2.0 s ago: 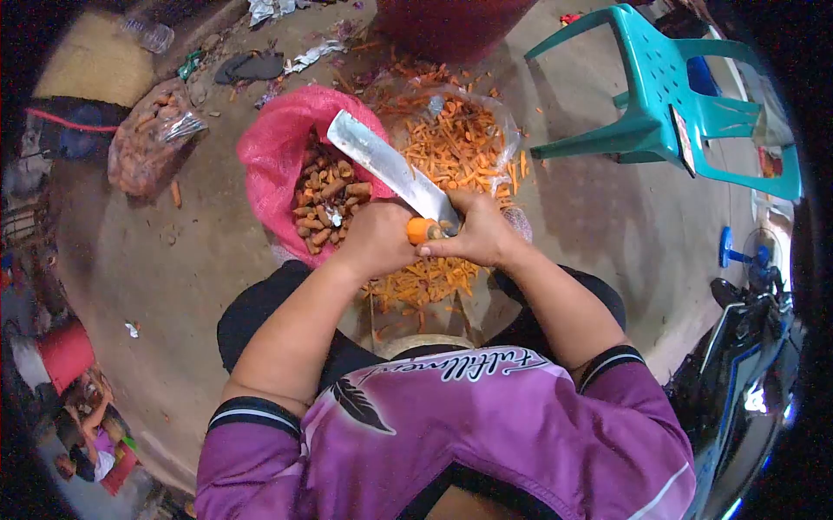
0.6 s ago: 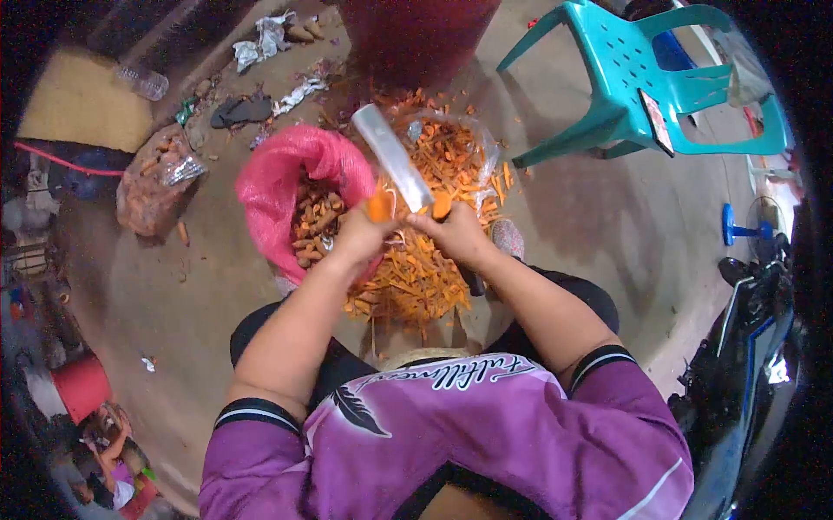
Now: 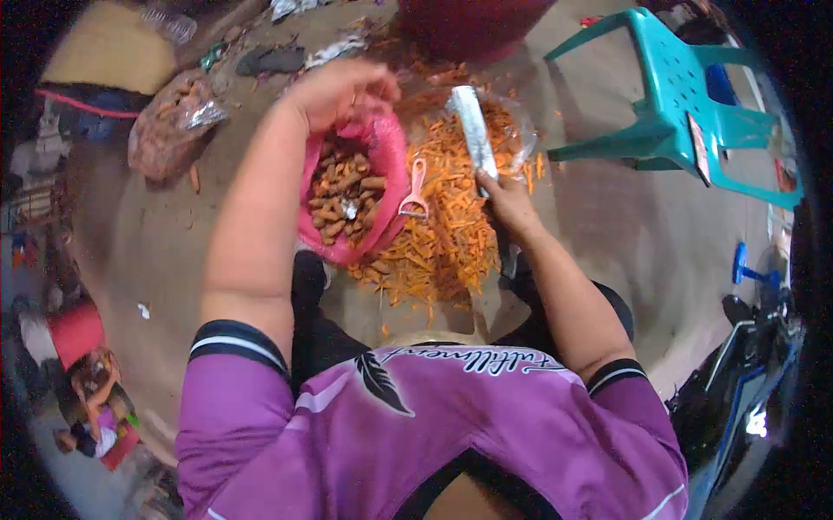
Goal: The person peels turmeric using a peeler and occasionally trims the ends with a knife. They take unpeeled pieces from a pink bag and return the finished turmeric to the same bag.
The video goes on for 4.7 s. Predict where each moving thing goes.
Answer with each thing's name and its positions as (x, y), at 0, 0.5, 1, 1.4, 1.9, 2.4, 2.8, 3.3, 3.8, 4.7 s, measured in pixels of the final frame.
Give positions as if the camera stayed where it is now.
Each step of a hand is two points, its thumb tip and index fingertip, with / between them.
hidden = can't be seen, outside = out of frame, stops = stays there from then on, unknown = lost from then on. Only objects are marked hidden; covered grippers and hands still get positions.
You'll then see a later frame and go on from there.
large knife with black handle: (478, 146) (442, 136) (491, 156) stops
pink Y-shaped peeler: (415, 190) (415, 190) (421, 190) (464, 166) (461, 179) (442, 157) (439, 164) (441, 164) (450, 163) (473, 137)
turmeric root piece: hidden (373, 212) (370, 209) (378, 181) (427, 215) (410, 182) (419, 197) (420, 196) (420, 191) (415, 203)
left hand: (383, 73)/(394, 86) (354, 205)/(346, 209) (373, 207)/(373, 193) (381, 147)/(395, 151) (422, 177)/(444, 185) (404, 156)/(420, 168) (409, 155)/(427, 165) (419, 164)/(433, 170) (419, 164)/(434, 172) (417, 169)/(432, 180)
right hand: (480, 174)/(486, 193) (465, 177)/(477, 175) (408, 197)/(430, 194) (453, 145)/(448, 170) (443, 165)/(441, 182) (420, 148)/(424, 167) (420, 147)/(424, 157) (422, 153)/(428, 160) (428, 152)/(432, 157) (458, 131)/(462, 141)

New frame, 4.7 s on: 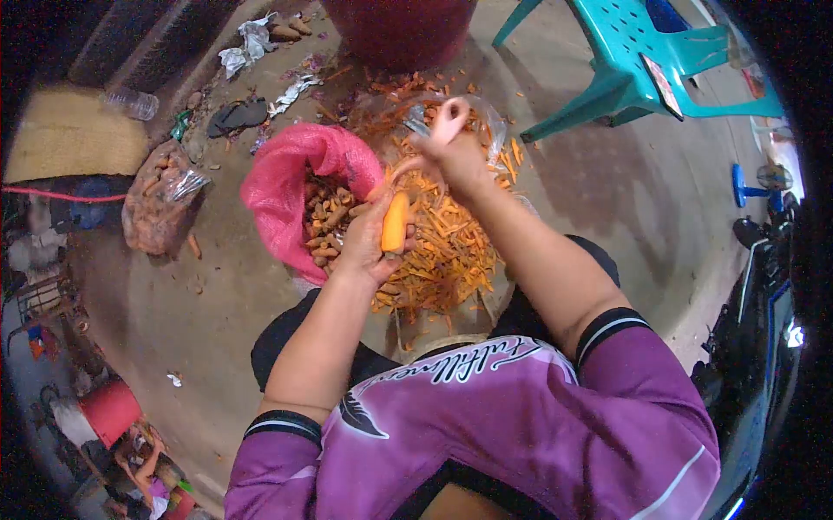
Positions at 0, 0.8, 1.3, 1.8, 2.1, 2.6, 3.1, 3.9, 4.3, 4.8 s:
pink Y-shaped peeler: (432, 146) (436, 145) (442, 146) (443, 144) (425, 161) (420, 174) (435, 152) (435, 155) (454, 141) (445, 146)
right hand: (415, 144)/(424, 152) (415, 136)/(425, 151) (419, 137)/(428, 146) (421, 137)/(432, 145) (404, 167)/(416, 169) (399, 182)/(411, 177) (411, 157)/(424, 158) (413, 149)/(426, 152) (434, 124)/(442, 137) (427, 138)/(437, 143)

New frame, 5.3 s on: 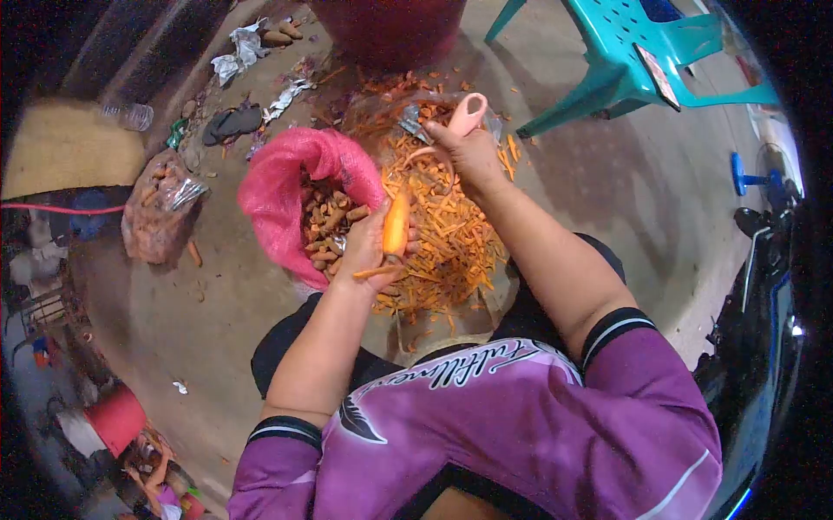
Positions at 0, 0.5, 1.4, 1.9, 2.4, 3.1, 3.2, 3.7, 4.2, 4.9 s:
large knife with black handle: (419, 131) (419, 131) (419, 131) (419, 131) (419, 131) (419, 131) (419, 131) (419, 131) (443, 139) (486, 150)
pink Y-shaped peeler: (449, 138) (423, 161) (433, 153) (441, 145) (450, 138) (439, 149) (439, 150) (412, 187) (401, 175) (401, 175)
turmeric root piece: (396, 225) (394, 231) (401, 232) (404, 224) (402, 220) (394, 217) (396, 218) (380, 202) (370, 201) (407, 220)
left hand: (384, 197)/(408, 202) (387, 196)/(406, 199) (392, 201)/(418, 205) (418, 220)/(418, 203) (417, 227)/(404, 210) (416, 227)/(401, 208) (418, 225)/(403, 205) (394, 213)/(380, 199) (349, 201)/(362, 189) (413, 234)/(412, 194)
right hand: (430, 127)/(438, 136) (403, 165)/(416, 165) (414, 143)/(421, 152) (417, 137)/(427, 142) (423, 133)/(431, 137) (424, 129)/(425, 149) (423, 129)/(422, 149) (418, 169)/(430, 188) (471, 183)/(471, 173) (488, 173)/(491, 169)

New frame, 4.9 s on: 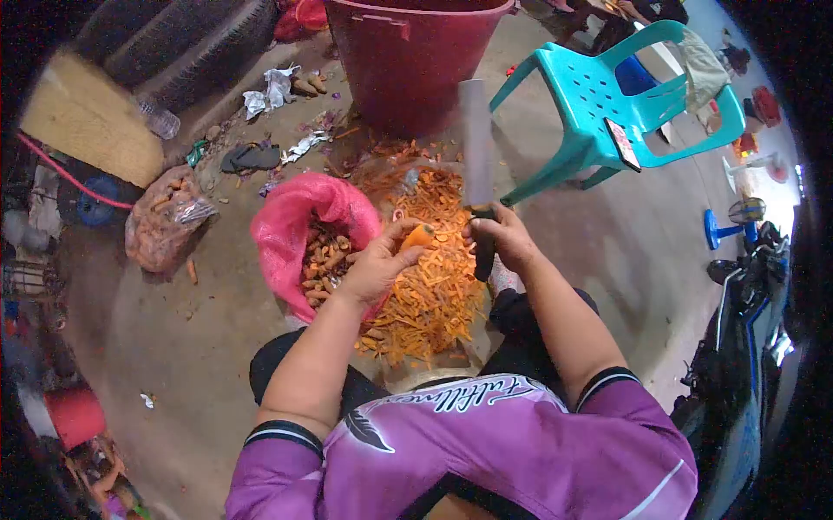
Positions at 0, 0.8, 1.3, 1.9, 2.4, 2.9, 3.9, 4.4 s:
large knife with black handle: (479, 175) (486, 142) (452, 163) (457, 177) (490, 215) (562, 225) (525, 208) (418, 201)
turmeric root piece: (416, 239) (420, 238) (418, 247) (420, 249) (433, 261) (456, 244) hidden hidden
left hand: (421, 248)/(422, 222) (439, 251)/(434, 230) (431, 260)/(423, 248) (437, 263)/(434, 254) (448, 274)/(436, 239) (460, 247)/(457, 236) outside (291, 278)/(263, 279)
right hand: (476, 214)/(478, 214) (438, 225)/(447, 215) (432, 260)/(435, 226) (424, 244)/(433, 237) (446, 259)/(449, 244) (479, 240)/(479, 235) (484, 214)/(488, 213) (438, 236)/(447, 229)

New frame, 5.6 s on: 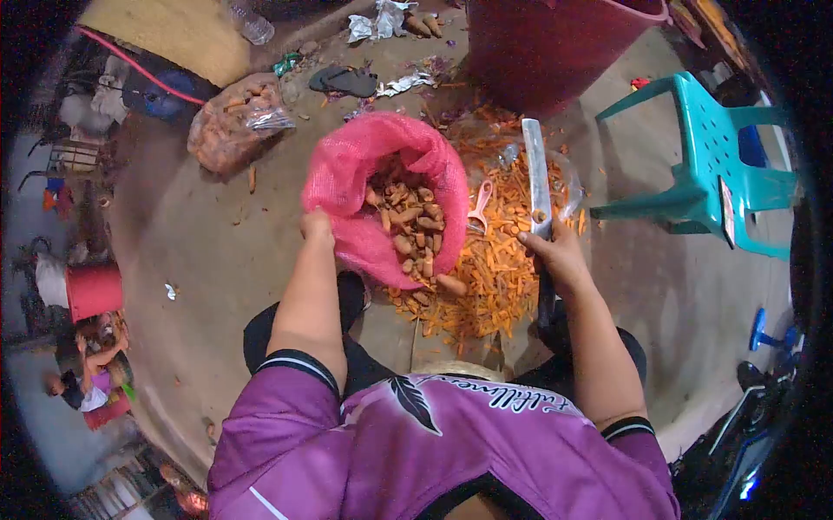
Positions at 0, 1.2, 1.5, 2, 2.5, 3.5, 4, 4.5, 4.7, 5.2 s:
pink mesh bag of turmeric: (387, 199) (371, 182) (364, 181) (387, 190) (386, 179) (392, 198) (400, 195) (394, 195) stops
left hand: (318, 202)/(312, 206) (328, 179)/(329, 177) (313, 165)/(324, 168) (350, 147)/(360, 156) (368, 146)/(351, 119) (364, 176)/(362, 168) (385, 146)/(379, 148) (385, 170)/(376, 167) (365, 156)/(358, 156) (388, 173)/(384, 172)
right hand: (521, 235)/(532, 232) (427, 158)/(429, 157) (422, 160)/(421, 160) (446, 144)/(470, 129) (396, 131)/(395, 137) (437, 324)/(422, 315) (442, 322)/(435, 316) (442, 326)/(438, 323) (445, 326)/(441, 321) (412, 151)/(415, 144)

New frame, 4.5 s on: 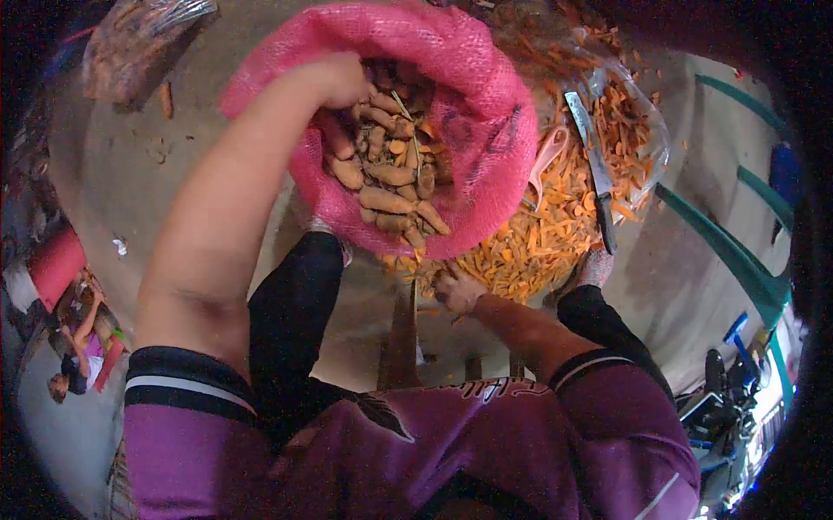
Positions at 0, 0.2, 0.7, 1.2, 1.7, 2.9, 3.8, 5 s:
pink Y-shaped peeler: (545, 162) (545, 162) (545, 162) (545, 162) (545, 162) (629, 323) (588, 289) (588, 289)
pink mesh bag of turmeric: (393, 130) (376, 125) (382, 119) (370, 115) (377, 123) (385, 239) stops
small bunch of unpeeled turmeric roots: hidden hidden hidden hidden (383, 119) outside (645, 414) (646, 372)
left hand: (378, 83)/(358, 73) (336, 53)/(321, 51) (381, 80)/(373, 72) (364, 56)/(356, 52) (374, 114)/(377, 91) outside (615, 437)/(644, 396) (670, 374)/(649, 358)
right hand: (450, 305)/(444, 295) (454, 307)/(448, 297) (436, 48)/(442, 34) (407, 113)/(384, 89) (421, 138)/(403, 108) (626, 292)/(646, 266) (713, 404)/(723, 346) (560, 421)/(586, 392)

